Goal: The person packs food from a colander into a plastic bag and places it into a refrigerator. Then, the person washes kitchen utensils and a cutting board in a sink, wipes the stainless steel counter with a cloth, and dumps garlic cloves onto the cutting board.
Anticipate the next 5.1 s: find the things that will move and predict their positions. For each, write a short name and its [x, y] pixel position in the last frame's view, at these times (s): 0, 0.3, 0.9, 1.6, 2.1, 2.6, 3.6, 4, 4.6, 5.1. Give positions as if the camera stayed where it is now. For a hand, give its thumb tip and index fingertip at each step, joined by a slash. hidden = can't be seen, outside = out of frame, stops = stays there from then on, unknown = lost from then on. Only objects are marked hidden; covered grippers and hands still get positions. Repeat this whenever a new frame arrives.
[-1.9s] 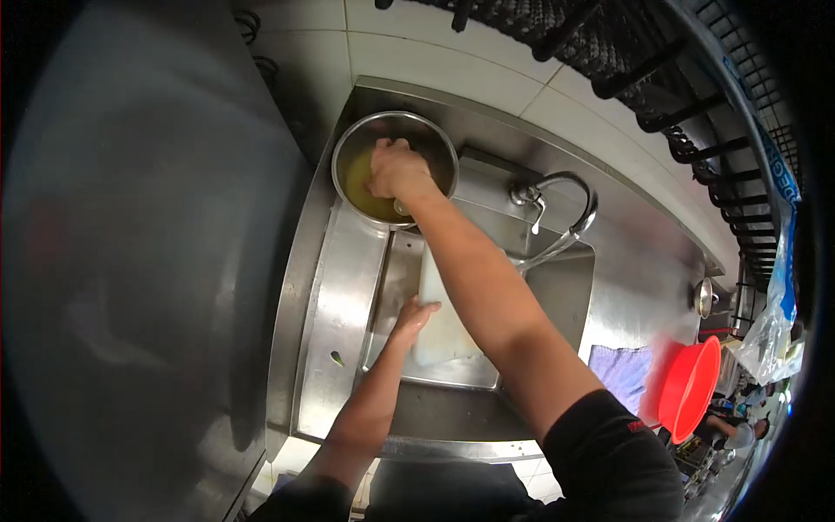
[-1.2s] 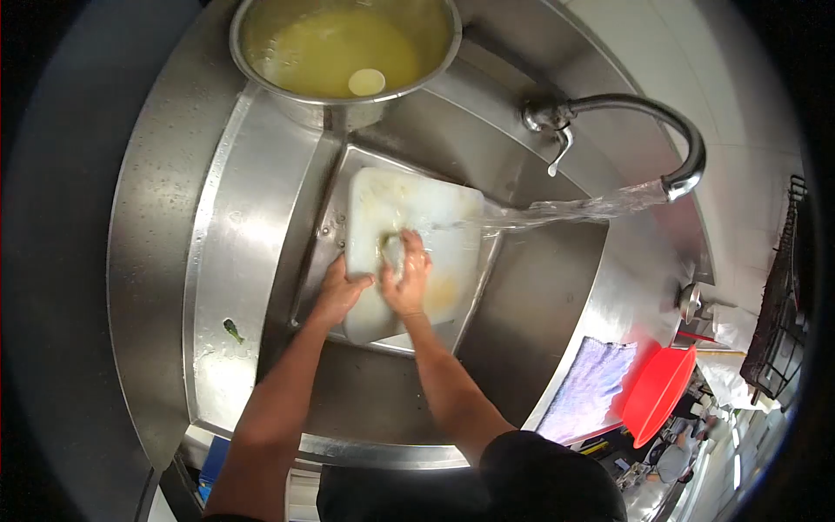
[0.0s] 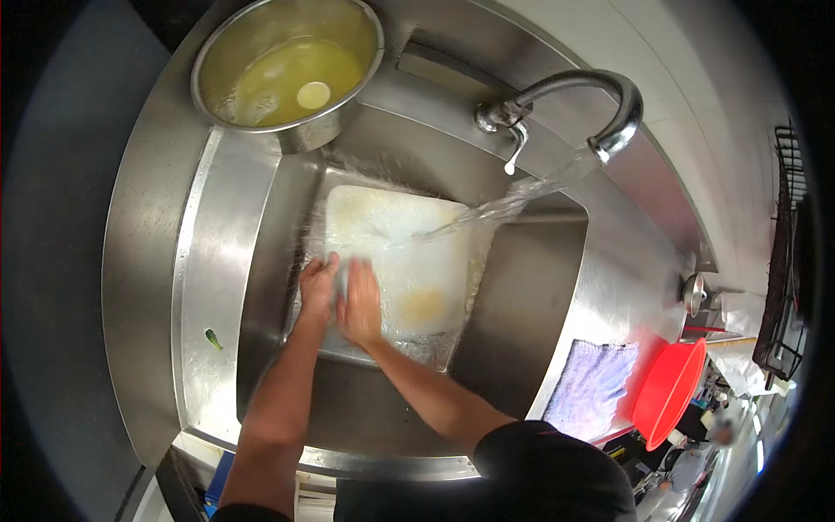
white plastic cutting board: [398, 261] [388, 266] [386, 275] [470, 294] [387, 308] [501, 288] [372, 388] [458, 459] [421, 454] outside
gray dish sponge: [344, 278] [457, 255] [344, 273] [293, 67] stops
left hand: [334, 251]/[336, 260] [332, 257]/[331, 264] [323, 266]/[320, 266] [418, 309]/[415, 283] [321, 363]/[312, 325] [373, 255]/[366, 234] [337, 380]/[338, 336] [344, 460]/[352, 383] [332, 480]/[336, 411] outside
right hand: [355, 291]/[363, 264] [432, 269]/[451, 256] [355, 281]/[357, 250] [409, 214]/[424, 187] [461, 231]/[475, 224] [586, 292]/[568, 288] [527, 167]/[482, 188] [406, 386]/[423, 335] [458, 384]/[466, 348] [493, 331]/[488, 311]

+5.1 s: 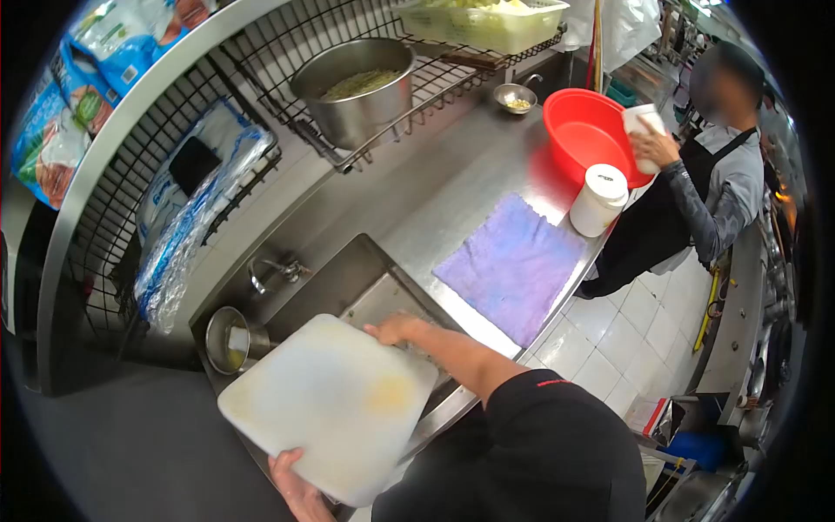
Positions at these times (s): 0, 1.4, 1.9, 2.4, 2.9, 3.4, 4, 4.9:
white plastic cutting board: [329, 406] [491, 279] [494, 278] [504, 268] [504, 275] stops
small steel bowl: [515, 98] [515, 98] [515, 98] [517, 107] [462, 186] [469, 271] [499, 247] [434, 208]
peeled garlic cloves: [518, 104] [518, 104] [518, 104] [516, 110] [463, 196] [452, 281] [494, 275] [485, 272]
wooden-handled cleaver: [457, 55] [457, 55] [457, 55] [457, 55] [457, 55] [428, 45] [554, 161] [560, 279]
left hand: [300, 449]/[288, 423] [462, 326]/[443, 323] [464, 329]/[444, 321] [478, 313]/[450, 310] [450, 231]/[437, 239] [457, 286]/[443, 265] [474, 266]/[480, 235] [425, 219]/[405, 211]
right hand: [362, 330]/[371, 323] [538, 264]/[551, 238] [496, 139]/[505, 128] [503, 120]/[508, 120] [482, 209]/[486, 201] [460, 54]/[456, 39] [602, 237]/[606, 205] [579, 325]/[586, 311]

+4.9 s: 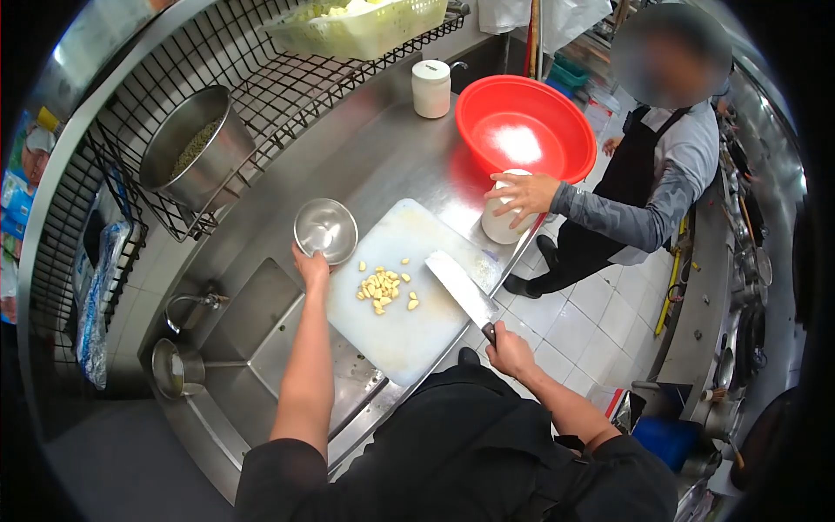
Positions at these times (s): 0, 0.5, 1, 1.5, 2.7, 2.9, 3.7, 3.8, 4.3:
left hand: [316, 243]/[298, 236] [390, 287]/[391, 280] [302, 326]/[301, 326] [210, 293]/[215, 296] [239, 310]/[248, 308] [290, 325]/[282, 325] [376, 247]/[365, 242] [358, 230]/[349, 226] [364, 240]/[355, 232]
right hand: [489, 345]/[497, 329] [487, 337]/[493, 322] [490, 326]/[493, 309] [483, 333]/[491, 315] [485, 335]/[498, 326] [494, 330]/[504, 319] [500, 316]/[509, 305] stops

